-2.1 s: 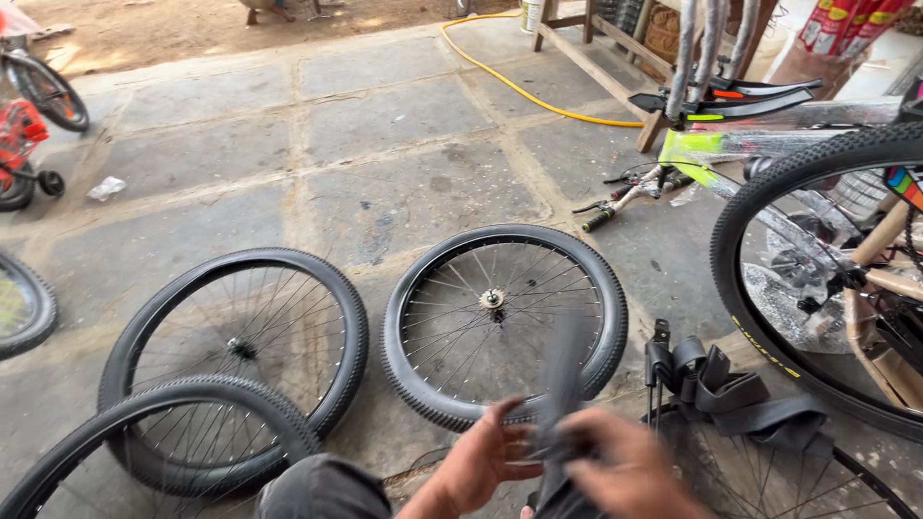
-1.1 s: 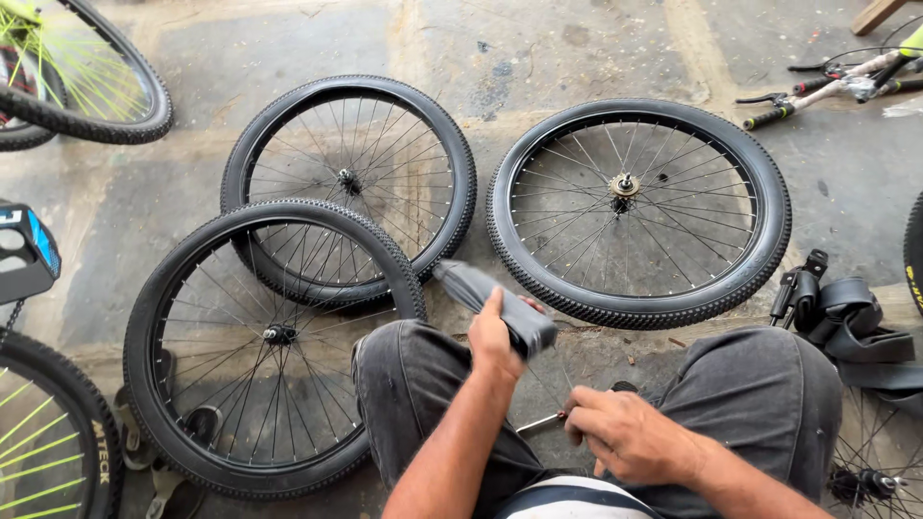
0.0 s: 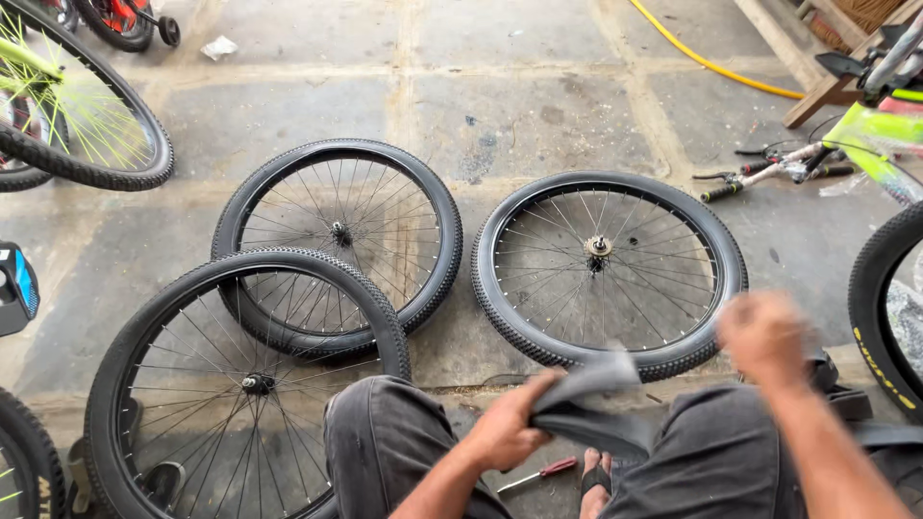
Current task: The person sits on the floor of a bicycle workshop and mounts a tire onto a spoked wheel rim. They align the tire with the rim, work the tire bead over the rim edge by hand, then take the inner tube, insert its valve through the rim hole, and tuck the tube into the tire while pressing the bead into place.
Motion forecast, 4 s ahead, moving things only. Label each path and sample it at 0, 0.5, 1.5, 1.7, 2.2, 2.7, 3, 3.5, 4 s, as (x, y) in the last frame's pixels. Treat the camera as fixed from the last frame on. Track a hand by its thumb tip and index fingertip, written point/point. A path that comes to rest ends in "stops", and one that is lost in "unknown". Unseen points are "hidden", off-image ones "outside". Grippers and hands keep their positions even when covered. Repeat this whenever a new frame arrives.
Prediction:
dark grey inner tube: (588, 407) (520, 338) (505, 352) (497, 348) (534, 363) (558, 351) (550, 361) (544, 369) (542, 373)
left hand: (554, 432)/(556, 367) (535, 377)/(502, 326) (473, 338)/(503, 318) (471, 340)/(508, 320) (530, 352)/(504, 371) (573, 380)/(569, 370) (581, 381)/(579, 359) (577, 385)/(559, 391) (577, 381)/(553, 397)
right hand: (714, 326)/(714, 324) (677, 197)/(706, 174) (590, 410)/(595, 376) (550, 426)/(540, 390) (593, 383)/(588, 385) (577, 379)/(563, 390) (574, 384)/(570, 390) (563, 407)/(556, 417) (567, 395)/(565, 399)

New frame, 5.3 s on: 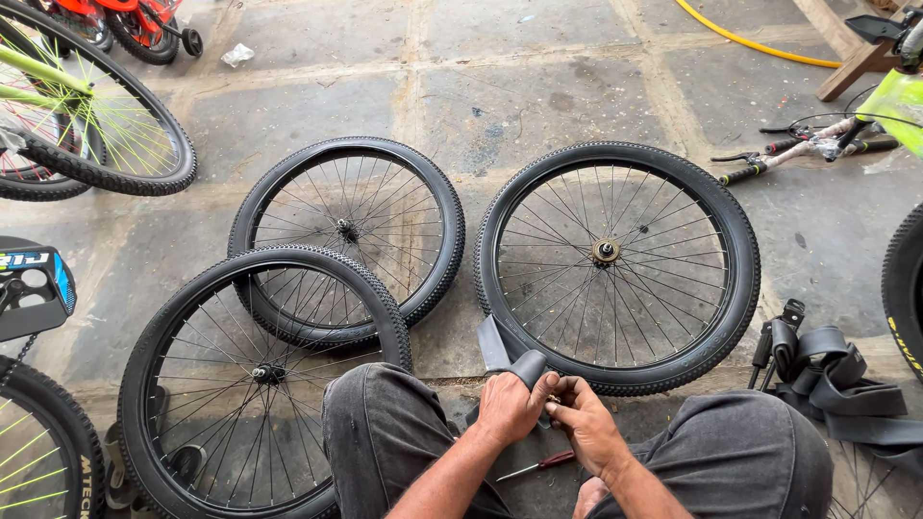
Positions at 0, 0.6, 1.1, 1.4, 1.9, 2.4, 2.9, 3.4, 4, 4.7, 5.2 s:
dark grey inner tube: (522, 368) (521, 368) (520, 367) (520, 370) (519, 370) (508, 355) (511, 335) (501, 347) (522, 368) (576, 348) (471, 366)
left hand: (557, 374)/(532, 393) (556, 375)/(529, 395) (554, 376)/(531, 395) (552, 382)/(528, 402) (553, 378)/(526, 402) (535, 355)/(521, 367) (528, 332)/(523, 350) (495, 323)/(524, 327) (407, 258)/(439, 255) (591, 365)/(602, 337) (461, 347)/(461, 324)
right hand: (549, 392)/(545, 383) (545, 391)/(543, 383) (543, 386)/(542, 384) (544, 393)/(545, 384) (550, 391)/(544, 399) (542, 376)/(540, 393) (598, 404)/(597, 402) (542, 364)/(539, 359) (590, 443)/(589, 433) (585, 368)/(583, 353) (779, 416)/(789, 412)

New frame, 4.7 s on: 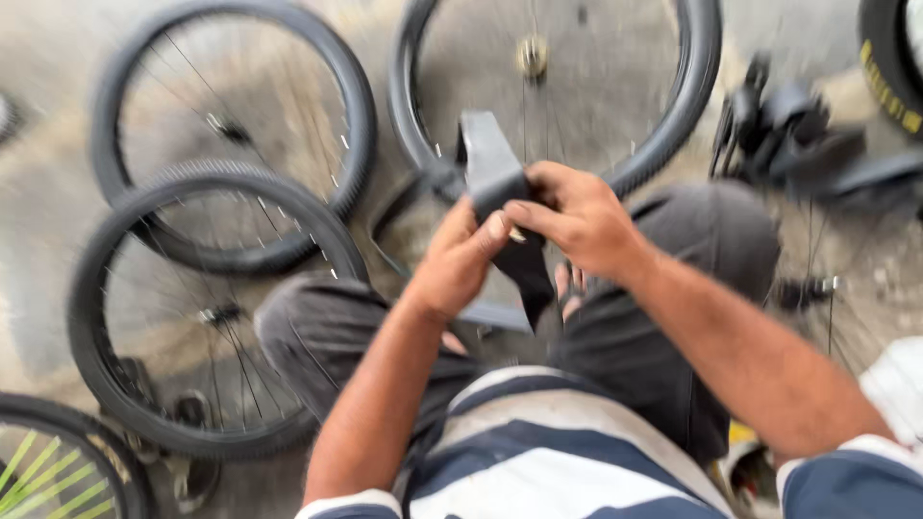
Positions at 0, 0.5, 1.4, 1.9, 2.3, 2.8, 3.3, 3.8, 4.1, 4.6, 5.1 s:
dark grey inner tube: (498, 195) (402, 241) (411, 230) (408, 233) (411, 226) (418, 237) (416, 206) (395, 211) (392, 211) (400, 218) (396, 227)
red-handled combination pliers: hidden hidden (648, 282) (648, 282) (648, 282) (644, 312) (679, 244) (725, 154) (696, 127) (516, 239) (474, 226)
left hand: (512, 213)/(526, 171) (383, 226)/(377, 199) (402, 249)/(396, 234) (401, 251)/(395, 237) (404, 249)/(399, 235) (425, 238)/(417, 225) (431, 216)/(423, 197) (393, 199)/(394, 191) (386, 201)/(381, 200) (417, 205)/(400, 199) (426, 225)/(414, 225)
right hand: (513, 213)/(511, 195) (729, 202)/(740, 194) (630, 389)/(638, 375) (618, 355)/(632, 334) (605, 336)/(632, 308) (606, 298)/(639, 266) (631, 191)/(658, 169) (716, 108)/(726, 94) (658, 102)/(653, 88) (518, 271)/(511, 271) (510, 250)/(498, 218)

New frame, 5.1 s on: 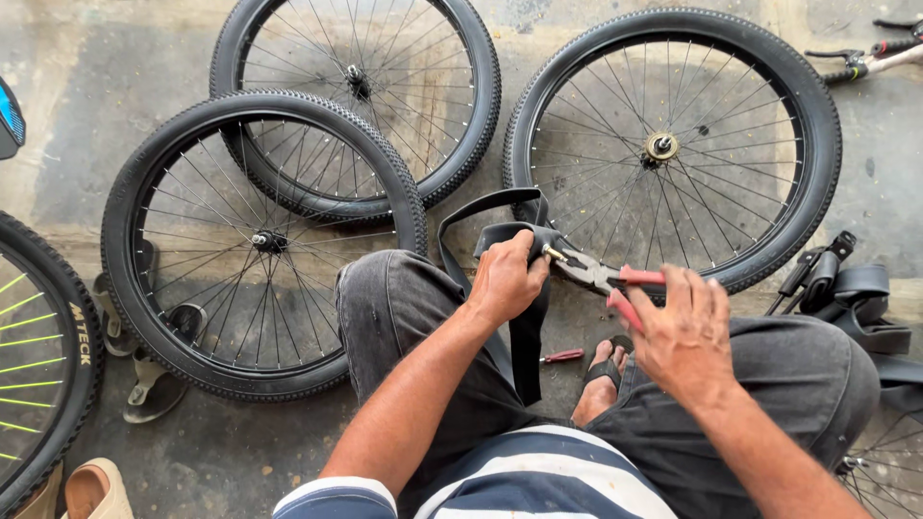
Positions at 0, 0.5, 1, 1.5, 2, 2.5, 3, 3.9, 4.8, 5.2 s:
dark grey inner tube: (512, 245) (505, 246) (504, 248) (506, 259) (515, 251) (538, 275) (571, 287) (769, 51) (684, 247) (678, 246)
red-handled combination pliers: (606, 280) (602, 276) (601, 285) (599, 307) (591, 344) (527, 367) stops
left hand: (545, 256)/(530, 250) (542, 261)/(530, 257) (543, 267)/(532, 262) (547, 278)/(549, 267) (541, 257)/(524, 248) (545, 241)/(562, 252) (581, 255)/(603, 257) (576, 50)/(603, 10) (564, 188)/(570, 185) (560, 200)/(562, 199)
right hand: (623, 318)/(625, 282) (619, 303)/(623, 268) (622, 316)/(623, 282) (621, 366)/(610, 334) (605, 373)/(579, 337) (560, 304)/(575, 269) (593, 288)/(583, 238) outside (712, 274)/(708, 254) (722, 266)/(717, 251)

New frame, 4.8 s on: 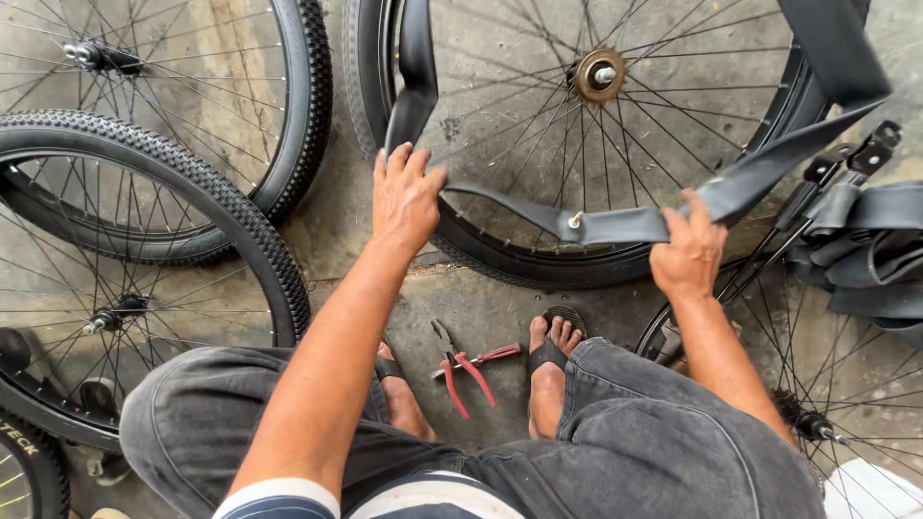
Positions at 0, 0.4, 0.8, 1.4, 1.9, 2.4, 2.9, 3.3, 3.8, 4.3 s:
dark grey inner tube: (613, 225) (605, 223) (613, 206) (593, 198) (586, 236) (572, 215) (555, 241) (521, 245) (524, 255) (603, 278)
spoked wheel with tire and brass sprocket: (598, 79) (590, 85) (584, 82) (544, 107) (555, 106) (551, 107) (551, 108) (550, 111) (549, 92) (548, 97)
left hand: (430, 181)/(439, 171) (432, 196)/(436, 189) (450, 207)/(443, 193) (434, 258)/(429, 245) (438, 270)/(433, 257) (407, 238)/(395, 213) (386, 218)/(387, 209) (475, 296)/(482, 266) (474, 296)/(477, 276) (467, 309)/(484, 292)
right hand: (661, 238)/(657, 208) (674, 225)/(669, 203) (672, 208)/(677, 184) (657, 211)/(668, 175) (648, 226)/(655, 186) (644, 226)/(653, 198) (577, 273)/(589, 236) (535, 267)/(521, 239) (563, 265)/(538, 255) (541, 333)/(542, 286)

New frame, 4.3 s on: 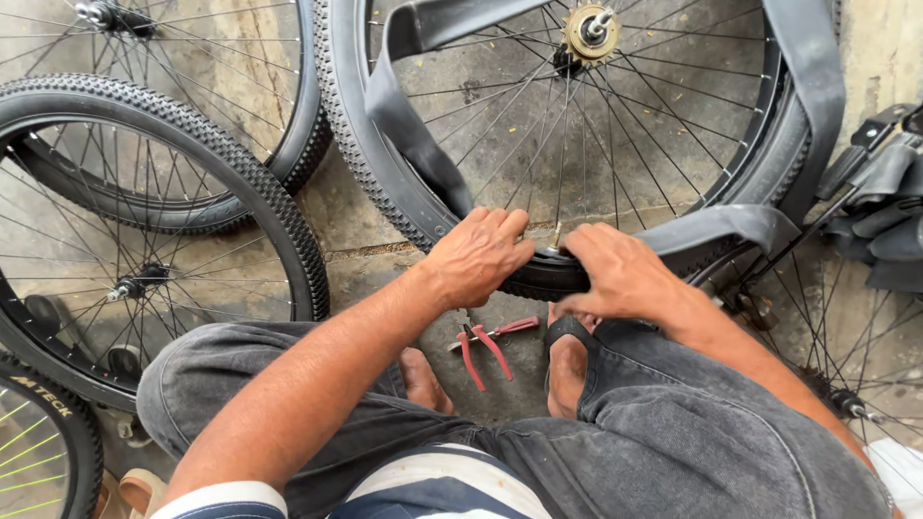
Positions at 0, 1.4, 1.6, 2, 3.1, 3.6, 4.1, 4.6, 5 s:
dark grey inner tube: (635, 242) (643, 253) (643, 253) (649, 251) (635, 215) (656, 218) (662, 217) stops
spoked wheel with tire and brass sprocket: (581, 50) (578, 91) (579, 90) (585, 81) (573, 58) stops
left hand: (492, 275)/(509, 257) (533, 325)/(526, 277) (539, 314)/(530, 279) (545, 292)/(532, 275) (508, 255)/(501, 231) (524, 276)/(517, 253) (524, 273)/(517, 262) stops
right hand: (567, 300)/(569, 252) (564, 335)/(557, 297) (566, 340)/(561, 306) (564, 288)/(574, 274) (553, 281)/(555, 268) (575, 252)/(575, 242) (547, 249)/(536, 239) (547, 252)/(537, 241) (540, 248)/(544, 242)

